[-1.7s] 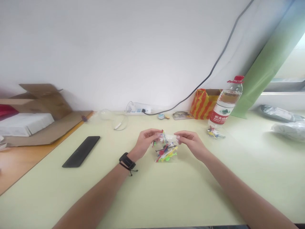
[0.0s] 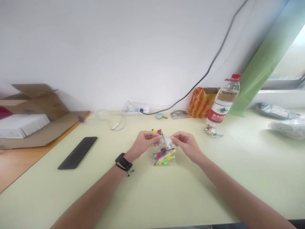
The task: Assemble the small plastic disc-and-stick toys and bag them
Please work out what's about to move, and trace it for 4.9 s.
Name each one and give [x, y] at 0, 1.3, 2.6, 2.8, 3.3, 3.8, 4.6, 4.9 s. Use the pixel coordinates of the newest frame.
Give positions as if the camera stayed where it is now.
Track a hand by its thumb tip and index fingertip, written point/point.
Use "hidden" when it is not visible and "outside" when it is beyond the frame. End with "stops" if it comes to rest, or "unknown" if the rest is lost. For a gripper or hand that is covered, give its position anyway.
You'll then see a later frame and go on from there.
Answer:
left hand: [161, 137]/[162, 139] [164, 139]/[164, 140] [158, 137]/[161, 138] [160, 139]/[161, 136] [158, 138]/[159, 137] [160, 139]/[161, 138] [165, 143]/[166, 142] [167, 145]/[167, 148]
right hand: [172, 138]/[171, 140] [169, 139]/[168, 137] [175, 138]/[172, 138] [173, 138]/[171, 136] [174, 137]/[172, 137] [172, 139]/[171, 137] [169, 142]/[168, 145] [168, 145]/[166, 149]

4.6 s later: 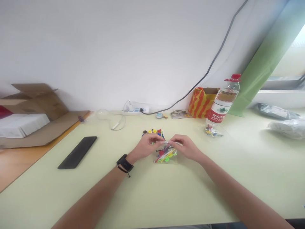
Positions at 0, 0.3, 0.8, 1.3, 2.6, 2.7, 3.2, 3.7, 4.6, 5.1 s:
clear zip bag of colorful toys: [165, 153] [165, 157] [165, 155] [173, 158] [215, 141] [214, 141] [217, 142] stops
left hand: [165, 142]/[166, 142] [167, 145]/[167, 148] [165, 145]/[162, 148] [162, 144]/[155, 150] [152, 143]/[155, 133] [152, 143]/[155, 133] [151, 140]/[153, 131] [153, 144]/[153, 134] stops
right hand: [169, 142]/[168, 145] [168, 145]/[166, 149] [170, 145]/[179, 149] [179, 149]/[178, 153] [218, 140]/[214, 131] [211, 138]/[209, 129] [158, 140]/[156, 129] [158, 142]/[156, 131] [158, 141]/[154, 138] [159, 145]/[160, 128]

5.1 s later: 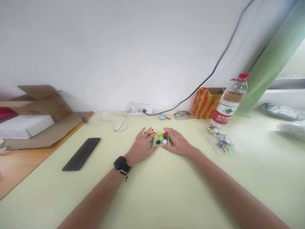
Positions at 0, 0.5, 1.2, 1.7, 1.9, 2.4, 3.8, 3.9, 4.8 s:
black plastic disc: [158, 142] [160, 145] [163, 148] [174, 162] [174, 162] [168, 153] [170, 156] [170, 154] [164, 151]
black plastic pointer stick: [168, 138] [168, 138] [172, 136] [173, 135] [173, 136] [177, 138] [180, 134] [181, 133] [184, 138]
left hand: [157, 146]/[158, 134] [162, 150]/[166, 144] [163, 150]/[168, 147] [178, 167]/[178, 166] [176, 166]/[177, 165] [170, 156]/[170, 154] [173, 159]/[173, 159] [173, 158]/[173, 157] [168, 153]/[165, 152]
right hand: [163, 146]/[164, 129] [175, 153]/[170, 144] [176, 148]/[173, 140] [178, 147]/[173, 139] [178, 147]/[173, 138] [181, 141]/[177, 138] [179, 141]/[176, 134] [182, 138]/[178, 134] [185, 140]/[179, 140]

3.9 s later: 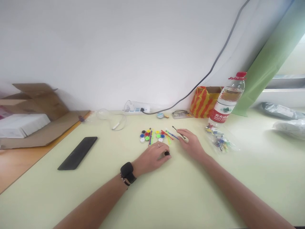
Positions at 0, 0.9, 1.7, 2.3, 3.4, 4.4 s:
black plastic disc: [167, 153] [161, 150] [164, 153] [163, 150] [168, 149] [169, 146]
black plastic pointer stick: [178, 132] [181, 137] [174, 141] [180, 135] [171, 149] [170, 148]
left hand: [170, 157]/[170, 156] [165, 151]/[162, 151] [168, 156]/[170, 151] [168, 152]/[166, 151] [170, 153]/[171, 149] [169, 149]/[169, 145]
right hand: [180, 137]/[176, 133] [183, 139]/[177, 138] [180, 141]/[174, 143] [184, 135]/[178, 133] [176, 148]/[175, 148] [177, 146]/[175, 146]

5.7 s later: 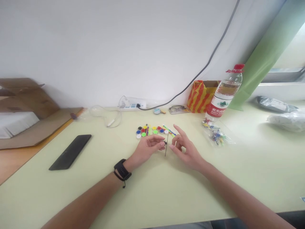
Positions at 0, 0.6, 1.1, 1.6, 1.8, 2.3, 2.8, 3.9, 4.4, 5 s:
right hand: [172, 147]/[174, 126] [174, 141]/[180, 154] [170, 147]/[169, 142] [178, 138]/[189, 157] [175, 140]/[172, 140] [173, 145]/[168, 134] [175, 146]/[182, 124] [174, 146]/[173, 133] [171, 147]/[172, 144] [177, 139]/[182, 123]

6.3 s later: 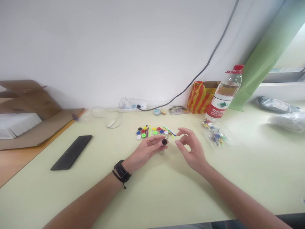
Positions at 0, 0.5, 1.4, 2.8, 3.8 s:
left hand: [163, 143]/[167, 137] [163, 142]/[166, 137] [165, 144]/[167, 144] [165, 144]/[167, 142] [164, 143]/[166, 141]
right hand: [178, 142]/[179, 130] [173, 149]/[171, 136] [172, 146]/[181, 155] [178, 139]/[180, 155] [175, 141]/[173, 134]

